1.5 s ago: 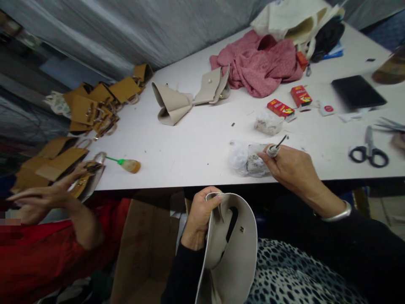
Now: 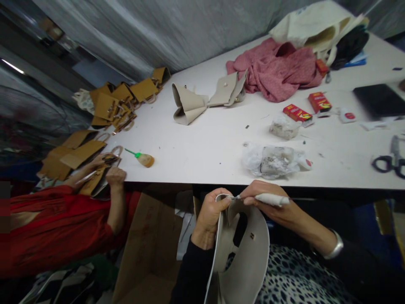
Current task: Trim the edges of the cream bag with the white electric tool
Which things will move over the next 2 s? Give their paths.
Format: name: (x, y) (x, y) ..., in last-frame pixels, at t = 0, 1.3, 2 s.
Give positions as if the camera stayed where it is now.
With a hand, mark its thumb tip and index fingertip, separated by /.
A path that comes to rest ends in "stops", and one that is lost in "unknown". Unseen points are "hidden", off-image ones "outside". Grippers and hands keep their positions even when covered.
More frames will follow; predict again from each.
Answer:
cream leather bag: (239, 253) (239, 289) outside
white pen-shaped tool: (268, 199) (262, 238) (270, 268)
left hand: (234, 198)/(231, 199) (232, 226)/(228, 221) (256, 260)/(247, 229)
right hand: (245, 201)/(242, 202) (240, 232)/(237, 218) (244, 266)/(248, 257)

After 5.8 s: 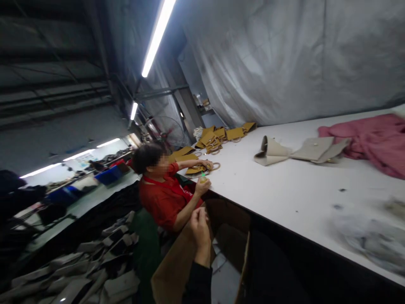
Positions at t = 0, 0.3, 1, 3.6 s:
white pen-shaped tool: hidden (400, 199) (273, 139) outside
left hand: (203, 211)/(204, 213) (246, 182)/(247, 187) (251, 189)/(245, 185) unknown

